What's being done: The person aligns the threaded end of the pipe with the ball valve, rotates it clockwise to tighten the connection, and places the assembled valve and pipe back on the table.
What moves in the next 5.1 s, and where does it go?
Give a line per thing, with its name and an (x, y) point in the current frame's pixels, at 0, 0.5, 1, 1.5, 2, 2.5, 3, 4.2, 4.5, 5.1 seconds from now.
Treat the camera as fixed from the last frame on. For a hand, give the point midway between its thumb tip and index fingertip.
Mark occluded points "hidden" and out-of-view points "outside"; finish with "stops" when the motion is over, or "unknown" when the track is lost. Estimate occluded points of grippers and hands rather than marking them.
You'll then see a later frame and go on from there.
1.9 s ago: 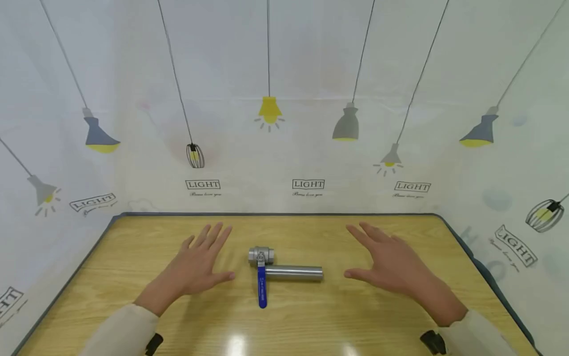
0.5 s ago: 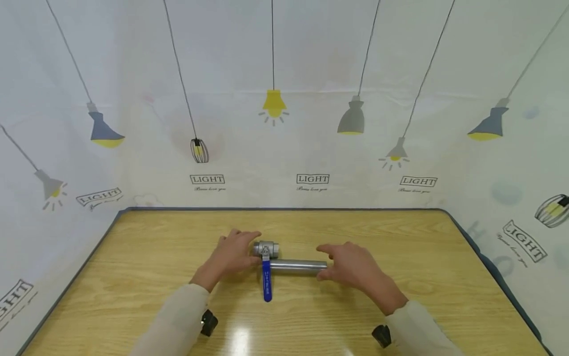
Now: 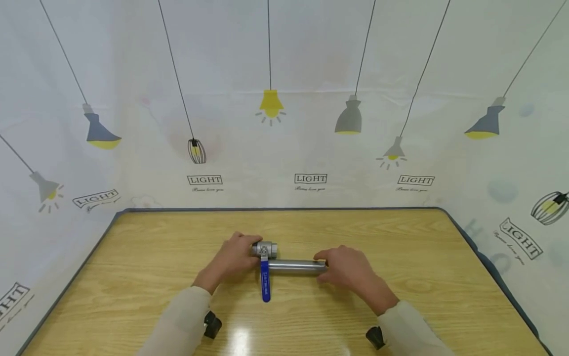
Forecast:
metal ball valve with blue handle: (264, 254) (264, 254) (264, 255) (264, 254) (260, 252) (257, 243) (255, 238) (248, 250) stops
threaded steel pipe: (297, 267) (296, 267) (295, 264) (297, 260) (297, 260) (302, 245) (311, 232) (302, 241) stops
left hand: (263, 245) (263, 247) (263, 247) (262, 246) (258, 245) (255, 235) (252, 229) (247, 239) stops
right hand: (315, 266) (316, 266) (313, 260) (314, 251) (317, 248) (325, 236) (335, 225) (327, 232) stops

